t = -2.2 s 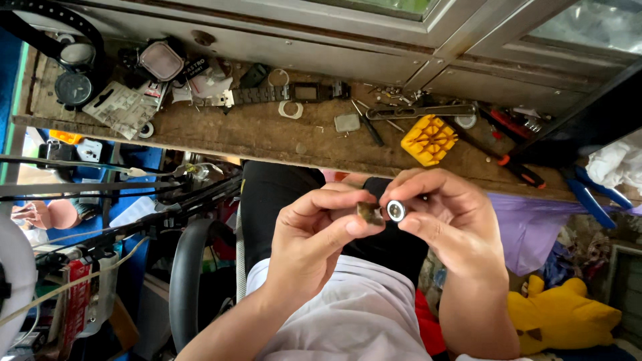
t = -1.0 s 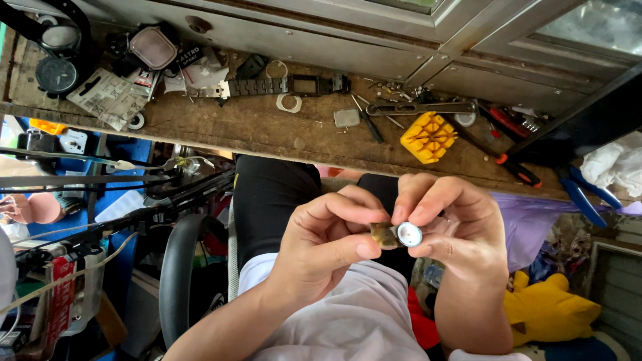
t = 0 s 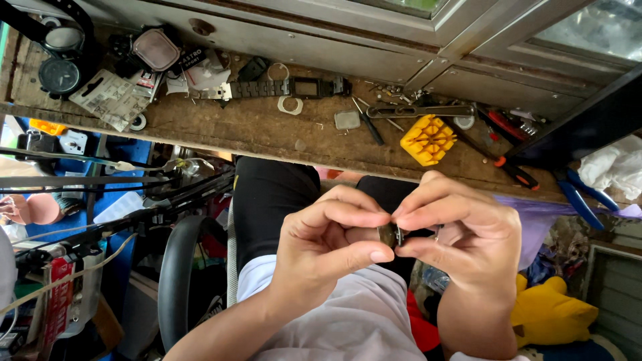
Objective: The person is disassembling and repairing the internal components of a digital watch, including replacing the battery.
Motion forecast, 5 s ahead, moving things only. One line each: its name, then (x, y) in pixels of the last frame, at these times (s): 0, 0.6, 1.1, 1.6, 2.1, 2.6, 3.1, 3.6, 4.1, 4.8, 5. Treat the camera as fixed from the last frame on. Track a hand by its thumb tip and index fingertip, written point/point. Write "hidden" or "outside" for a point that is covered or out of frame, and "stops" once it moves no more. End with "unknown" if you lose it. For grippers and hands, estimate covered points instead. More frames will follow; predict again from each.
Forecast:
rectangular black watch dial with brass back: (387, 235) (386, 241) (391, 251) (401, 261) (414, 264) (420, 262) (419, 259) (422, 259) (425, 264) stops
small round watch movement: (398, 236) (391, 241) (395, 252) (406, 260) (431, 261) (446, 256) (451, 249) (447, 256) (431, 266) stops
small black precision screwdriver: (433, 232) (429, 242) (435, 252) (448, 261) (465, 244) (468, 231) (475, 229) (477, 236) (482, 265) (486, 269) (487, 272)
left hand: (384, 258)/(378, 224) (386, 264)/(378, 229) (393, 275)/(381, 237) (403, 292)/(391, 249) (414, 298)/(400, 250) (423, 295)/(405, 246) (419, 288)/(400, 243) (420, 289)/(403, 242) (429, 299)/(410, 252) (428, 301)/(409, 258) (430, 302)/(410, 259)
right hand: (403, 251)/(405, 225) (394, 251)/(397, 234) (400, 260)/(401, 244) (408, 269)/(412, 252) (441, 274)/(434, 244) (464, 267)/(446, 240) (470, 254)/(449, 236) (479, 268)/(460, 247) (443, 276)/(438, 262) (435, 271)/(438, 266) (435, 273)/(439, 269)

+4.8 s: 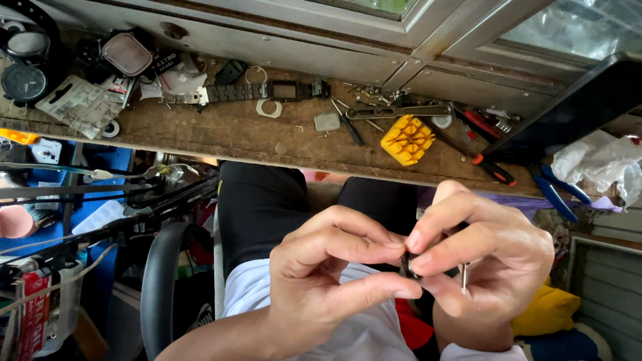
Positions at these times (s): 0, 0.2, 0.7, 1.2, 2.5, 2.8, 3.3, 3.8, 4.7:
rectangular black watch dial with brass back: (405, 265) (406, 268) (410, 274) (413, 275) (416, 277) (417, 274) (421, 276) (422, 274) (402, 260)
small round watch movement: (412, 267) (413, 270) (416, 274) (418, 275) (421, 276) (420, 274) (423, 274) (423, 273) (406, 261)
small black precision screwdriver: (464, 267) (466, 269) (472, 274) (475, 275) (476, 276) (476, 276) (479, 274) (482, 282) (456, 302)
left hand: (409, 300)/(388, 259) (410, 302)/(390, 260) (416, 311)/(395, 264) (416, 312)/(397, 266) (419, 310)/(398, 267) (418, 311)/(397, 267) (424, 312)/(404, 268) (424, 309)/(405, 266) (404, 292)/(389, 257)
right hand: (415, 271)/(419, 265) (416, 272)/(420, 268) (424, 280)/(427, 274) (423, 281)/(429, 273) (430, 288)/(434, 276) (426, 286)/(429, 275) (425, 291)/(432, 274) (428, 288)/(431, 278) (427, 290)/(416, 272)

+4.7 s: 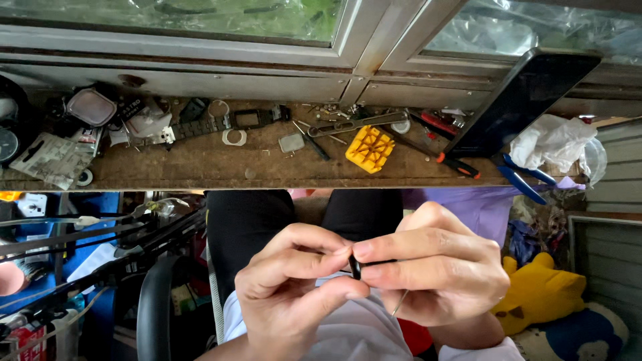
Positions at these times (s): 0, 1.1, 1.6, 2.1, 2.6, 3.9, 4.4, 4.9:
rectangular black watch dial with brass back: (353, 266) (336, 253) (335, 247) (337, 256) (342, 258) (351, 241) (356, 239) (348, 246)
small round watch movement: (357, 267) (340, 253) (337, 246) (339, 256) hidden (354, 241) (359, 238) (361, 244)
small black precision screwdriver: (402, 299) (396, 270) (387, 275) (385, 263) (384, 259) (397, 246) (404, 260) (407, 250)
left hand: (361, 296)/(342, 265) (342, 274)/(331, 247) (335, 257)/(329, 244) (336, 261)/(329, 251) (340, 261)/(328, 261) (348, 258)/(343, 233) (350, 256)/(346, 240) (347, 262)/(341, 225)
right hand: (374, 291)/(366, 275) (347, 264)/(391, 231) (343, 252)/(381, 237) (351, 251)/(360, 243) (350, 256)/(354, 253) (355, 247)/(367, 226) (358, 240)/(371, 235) (360, 254)/(372, 239)

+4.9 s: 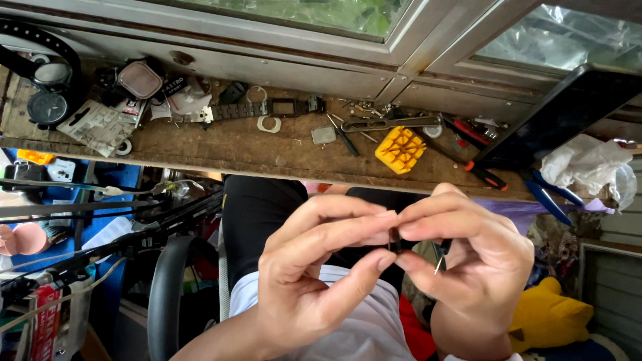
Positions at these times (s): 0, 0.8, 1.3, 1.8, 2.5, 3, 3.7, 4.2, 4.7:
rectangular black watch dial with brass back: (390, 239) (399, 256) (394, 272) (392, 272) (396, 263) (402, 270) (405, 274) (413, 281) (417, 283)
small round watch movement: (396, 240) (415, 250) (421, 257) (420, 256) (411, 255) (408, 265) (410, 268) (416, 275) (419, 276)
small black precision screwdriver: (443, 251) (450, 238) hidden hidden (453, 243) (460, 253) (464, 256) (473, 263) (476, 271)
left hand: (386, 255)/(386, 218) (401, 269)/(393, 233) (391, 295)/(389, 244) (389, 295)/(386, 242) (395, 281)/(387, 244) (400, 285)/(392, 252) (399, 286)/(398, 255) (406, 296)/(407, 265) (408, 294)/(410, 266)
right hand: (394, 250)/(409, 236) (426, 257)/(421, 235) (446, 264)/(420, 242) (443, 260)/(417, 241) (421, 271)/(413, 238) (412, 280)/(412, 243) (412, 286)/(413, 250) (419, 294)/(422, 263) (421, 292)/(423, 262)

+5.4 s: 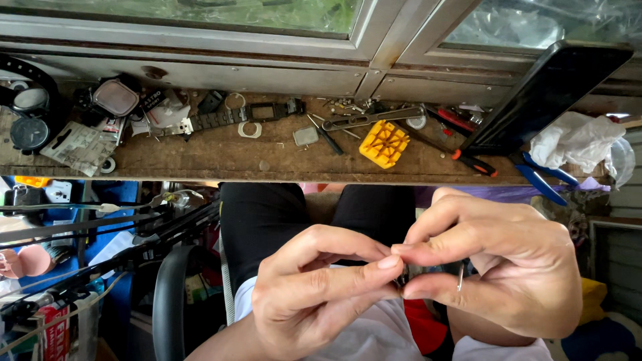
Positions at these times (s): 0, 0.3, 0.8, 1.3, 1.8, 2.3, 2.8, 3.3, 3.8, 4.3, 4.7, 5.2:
rectangular black watch dial with brass back: (399, 282) (400, 284) (402, 284) (401, 282) (390, 280) (389, 280) (390, 278) (389, 278) (390, 276) (389, 268) (365, 239) (356, 224)
small round watch movement: (404, 275) (405, 277) (407, 278) (407, 278) (398, 275) (397, 273) (397, 272) (396, 272) (396, 270) (392, 265) (367, 241) (359, 227)
small black precision screwdriver: (460, 271) (462, 274) (464, 279) (470, 280) (461, 287) (458, 287) (458, 283) (456, 284) (454, 285) (448, 282) (433, 276) (426, 260)
left hand: (393, 294)/(391, 266) (393, 296)/(391, 268) (392, 296)/(394, 275) (390, 294)/(392, 270) (385, 293)/(382, 261) (381, 289)/(381, 263) (384, 288)/(382, 261) (383, 287)/(380, 261) (379, 289)/(385, 267) (379, 280)/(378, 258) (362, 259)/(358, 227) (355, 246)/(350, 212)
right hand: (405, 297)/(410, 263) (406, 298)/(410, 263) (407, 303)/(412, 267) (401, 296)/(410, 262) (398, 295)/(411, 264) (396, 292)/(408, 252) (394, 290)/(406, 252) (394, 290)/(408, 254) (392, 289)/(405, 263) (388, 284)/(405, 264) (391, 239)/(380, 221) (371, 230)/(369, 222)

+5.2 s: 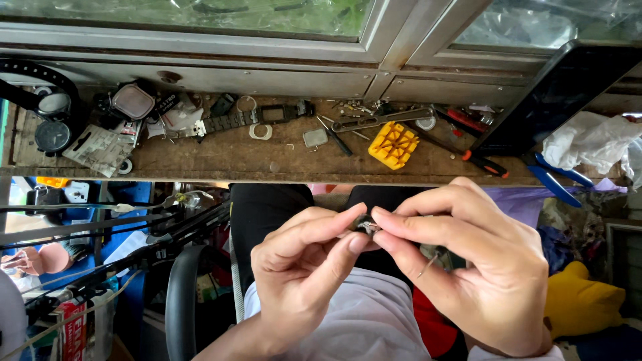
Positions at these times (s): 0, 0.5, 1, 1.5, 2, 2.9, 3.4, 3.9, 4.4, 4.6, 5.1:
rectangular black watch dial with brass back: (363, 224) (362, 218) (360, 218) (358, 219) (365, 241) (310, 214) (271, 157) (266, 154) (273, 154) stops
small black precision screwdriver: (433, 260) (431, 229) (421, 223) (415, 249) (386, 252) (346, 256) (294, 197) (346, 170) (408, 117) (407, 112) (399, 110)
left hand: (362, 246)/(357, 212) (358, 240)/(354, 210) (354, 234)/(355, 209) (355, 237)/(358, 212) (364, 265)/(344, 233) (309, 232)/(304, 205) (242, 171)/(235, 159) (272, 164)/(255, 146) (272, 160)/(272, 142) (276, 162)/(266, 134) (274, 161)/(266, 139)
right hand: (378, 230)/(376, 222) (374, 222)/(373, 214) (372, 220)/(374, 215) (374, 224)/(379, 219) (387, 239)/(384, 252) (318, 228)/(318, 224) (272, 166)/(278, 174) (320, 164)/(315, 144) (411, 119)/(413, 110) (413, 114)/(408, 106) (403, 110)/(394, 106)

